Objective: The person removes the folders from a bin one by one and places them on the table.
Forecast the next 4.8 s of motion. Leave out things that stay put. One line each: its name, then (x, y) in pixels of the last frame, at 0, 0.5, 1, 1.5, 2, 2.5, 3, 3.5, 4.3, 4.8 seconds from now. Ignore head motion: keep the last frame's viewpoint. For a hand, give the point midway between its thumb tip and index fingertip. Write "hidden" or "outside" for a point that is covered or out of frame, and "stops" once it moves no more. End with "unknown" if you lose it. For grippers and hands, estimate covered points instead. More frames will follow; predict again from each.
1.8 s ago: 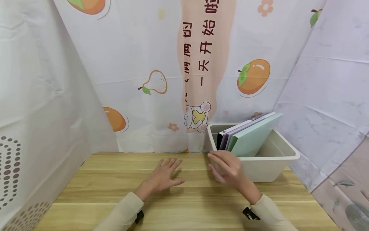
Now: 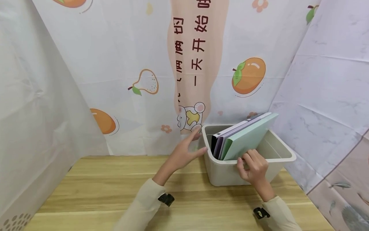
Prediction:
left hand: (203, 137) (216, 127) (234, 133) (235, 138) (234, 138) (231, 138) (233, 142) (227, 138) stops

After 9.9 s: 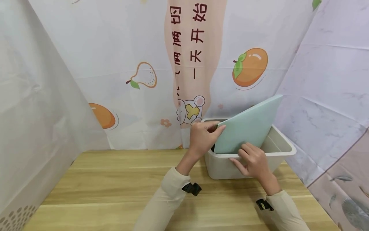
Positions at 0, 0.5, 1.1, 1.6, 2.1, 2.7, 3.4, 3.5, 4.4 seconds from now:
mint green folder: (246, 130) (248, 130) (250, 128) (251, 128) (248, 120) (256, 117) (255, 113) (253, 112) (242, 102)
left hand: (224, 127) (226, 127) (226, 126) (223, 125) (214, 121) (209, 121) (200, 121) (198, 121) (182, 125)

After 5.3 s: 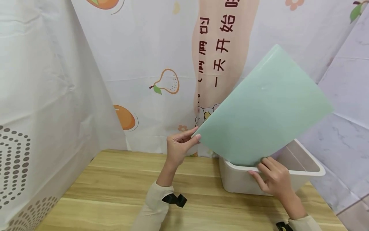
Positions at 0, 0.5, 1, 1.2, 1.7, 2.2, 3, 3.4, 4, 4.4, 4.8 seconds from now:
mint green folder: (261, 110) (244, 105) (222, 128) (225, 127) (218, 124) (186, 112) (161, 130) (165, 140) (170, 155) (174, 163) (175, 163)
left hand: (197, 134) (183, 126) (163, 121) (164, 122) (155, 121) (125, 112) (108, 117) (112, 123) (123, 131) (133, 133) (134, 132)

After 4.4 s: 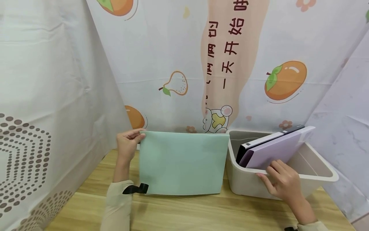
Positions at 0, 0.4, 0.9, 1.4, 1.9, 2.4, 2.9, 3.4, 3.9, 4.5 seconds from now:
mint green folder: (182, 163) (183, 163) (181, 165) (182, 168) (185, 170) (186, 169) (190, 171) stops
left hand: (143, 133) (144, 132) (144, 135) (146, 138) (148, 140) (152, 139) (154, 141) stops

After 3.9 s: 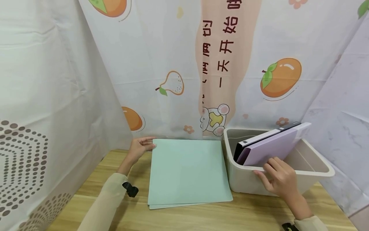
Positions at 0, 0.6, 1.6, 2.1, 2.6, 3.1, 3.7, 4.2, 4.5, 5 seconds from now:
mint green folder: (190, 171) (189, 171) (190, 175) (190, 177) stops
left hand: (153, 142) (154, 142) (154, 146) (156, 148) stops

